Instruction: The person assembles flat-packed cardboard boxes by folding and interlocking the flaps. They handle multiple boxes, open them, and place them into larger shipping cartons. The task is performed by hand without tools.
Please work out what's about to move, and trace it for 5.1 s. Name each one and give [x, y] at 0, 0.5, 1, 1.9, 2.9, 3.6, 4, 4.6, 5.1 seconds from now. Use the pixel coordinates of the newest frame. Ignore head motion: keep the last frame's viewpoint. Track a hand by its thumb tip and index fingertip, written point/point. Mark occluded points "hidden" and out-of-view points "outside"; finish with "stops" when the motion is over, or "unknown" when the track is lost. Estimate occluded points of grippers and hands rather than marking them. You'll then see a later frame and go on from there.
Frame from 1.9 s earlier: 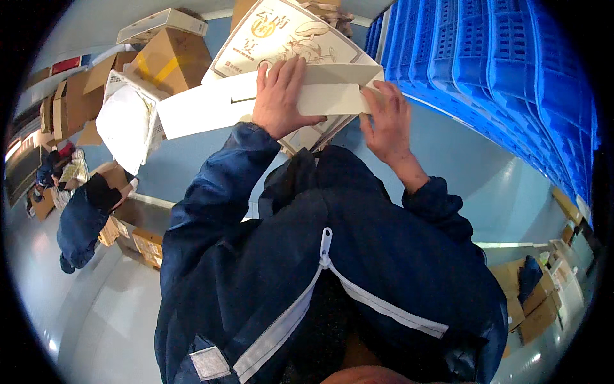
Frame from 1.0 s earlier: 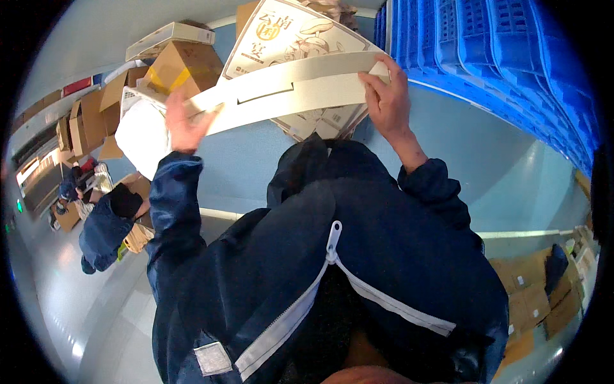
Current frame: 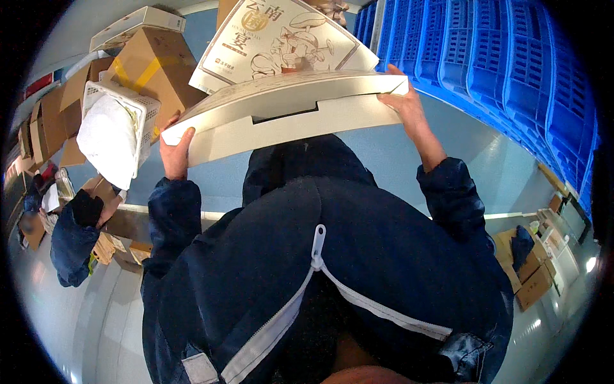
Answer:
cream printed gift box with ribbon handles: [286, 110] [289, 115] [263, 94] [307, 88] [281, 80] [272, 91] [272, 99] [199, 241] [155, 256]
left hand: [191, 129]/[177, 116] [163, 141]/[189, 128] [137, 170]/[152, 147] [287, 148]/[273, 122] [212, 103]/[217, 97] [248, 95]/[248, 91] [224, 124]/[222, 122] [201, 284]/[199, 278] [168, 289]/[167, 286]
right hand: [380, 95]/[388, 69] [402, 69]/[385, 69] [433, 60]/[409, 43] [327, 95]/[319, 61] [270, 61]/[263, 53] [315, 60]/[311, 54] [281, 84]/[273, 79] [204, 244]/[189, 247] [149, 264]/[141, 256]

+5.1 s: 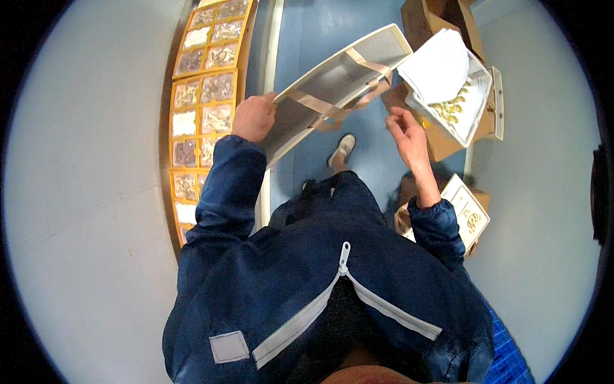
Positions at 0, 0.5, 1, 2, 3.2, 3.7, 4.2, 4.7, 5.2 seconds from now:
cream printed gift box with ribbon handles: [331, 94] [324, 4] outside [283, 12] [294, 8] stops
cream gift box with barcode label: [496, 104] [496, 104] [496, 104] [496, 104] [496, 104] [496, 104] [496, 104] [496, 104] [493, 122]
left hand: [274, 103]/[275, 101] [272, 22]/[271, 20] [276, 2]/[277, 5] [274, 28]/[271, 29] [282, 45]/[284, 43] [370, 49]/[368, 50] [407, 68]/[399, 66] [392, 59]/[383, 49] [329, 71]/[315, 56]
right hand: [386, 124]/[391, 107] outside outside [288, 18]/[295, 19] [353, 47]/[356, 49] [464, 88]/[465, 89] [485, 148]/[482, 149] [491, 142]/[486, 145] [493, 143]/[492, 144]

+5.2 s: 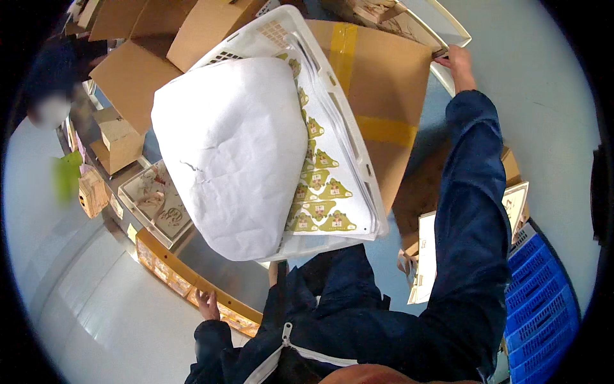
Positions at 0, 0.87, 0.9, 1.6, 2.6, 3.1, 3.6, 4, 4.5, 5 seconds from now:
cream gift box with barcode label: [408, 21] [550, 318] hidden outside [181, 262] [185, 273] outside outside outside [152, 258]
right hand: [444, 44]/[444, 45] [510, 311]/[509, 288] [502, 318]/[500, 296] [460, 365]/[461, 345] [325, 348]/[327, 333] [327, 354]/[326, 341] [413, 315]/[403, 298] [445, 285]/[433, 257] [459, 326]/[456, 305] [344, 345]/[342, 330]

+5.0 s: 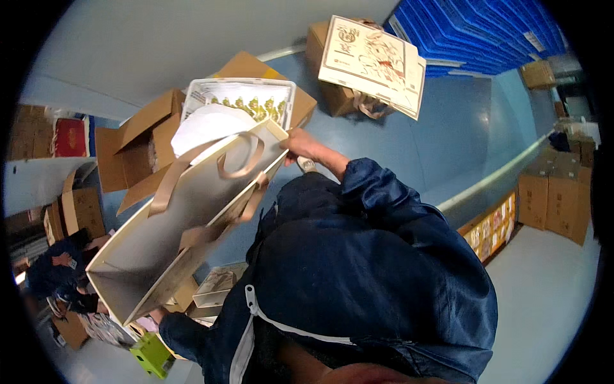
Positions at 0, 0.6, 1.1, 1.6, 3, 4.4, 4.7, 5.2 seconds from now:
cream gift box with barcode label: [187, 226] [238, 256] [261, 233] [217, 218] [96, 218] [81, 134] [81, 134] hidden
flat-packed cream printed gift box: [372, 63] [372, 63] [372, 63] [372, 63] [372, 63] [372, 63] [376, 74] [371, 76]
left hand: [138, 280]/[134, 274] [168, 274]/[165, 274] [172, 266]/[170, 268] [161, 309]/[156, 304] [87, 262]/[88, 259] [311, 111]/[304, 110] [316, 93]/[301, 89] [316, 86]/[303, 88]
right hand: [281, 146]/[281, 148] [316, 163]/[315, 165] [346, 144]/[342, 152] [312, 153]/[308, 157] [105, 231]/[105, 210] [408, 161]/[411, 157] [418, 132]/[419, 132] [410, 125]/[410, 129]

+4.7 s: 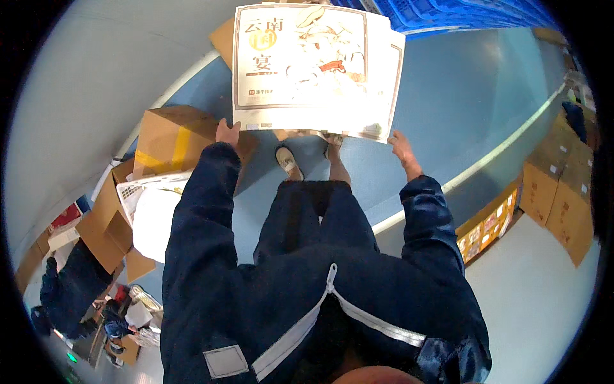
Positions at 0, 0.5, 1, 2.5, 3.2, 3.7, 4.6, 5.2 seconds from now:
flat-packed cream printed gift box: [315, 69] [310, 70] [340, 52] [235, 31] [228, 32] [266, 44] [322, 66] [338, 41]
flat-packed cream printed gift box: hidden hidden [299, 10] [319, 80] [339, 70] [364, 75] [338, 96] [338, 96]
left hand: [240, 123]/[223, 118] [239, 110]/[226, 114] [181, 124]/[189, 112] [158, 142]/[157, 143] [182, 170]/[174, 171] [178, 143]/[169, 150] [331, 92]/[319, 65] [339, 86]/[336, 66]
right hand: [387, 138]/[392, 131] [379, 121]/[381, 122] [483, 47]/[465, 38] [358, 123]/[366, 119] [362, 129]/[367, 113] [367, 130]/[366, 113] [329, 37]/[352, 12] outside

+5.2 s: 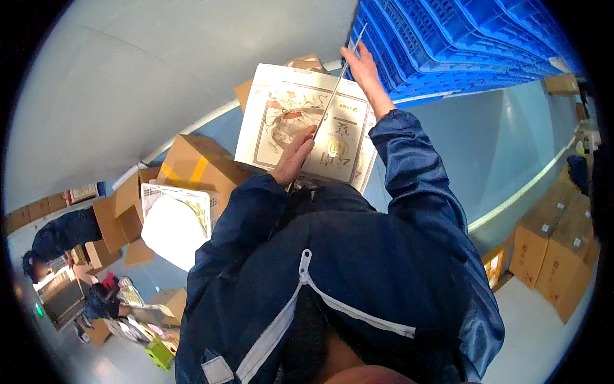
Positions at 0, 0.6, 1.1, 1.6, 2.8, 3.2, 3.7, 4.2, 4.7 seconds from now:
flat-packed cream printed gift box: [328, 106] [321, 94] [331, 108] [351, 98] [287, 116] [296, 112] [306, 111] [329, 158] [301, 183]
left hand: [312, 142]/[316, 127] [297, 134]/[300, 125] [282, 135]/[278, 136] [302, 97]/[293, 96] [217, 103]/[210, 111] [222, 100]/[206, 102] [223, 121]/[213, 99] [238, 192]/[234, 164] [251, 195]/[253, 166]
right hand: [344, 49]/[362, 40] [338, 52]/[356, 34] [381, 70]/[382, 63] [416, 86]/[434, 77] [363, 125]/[372, 125] [377, 118]/[381, 116] [399, 103]/[396, 97] [389, 108]/[376, 77] [331, 161]/[294, 153]

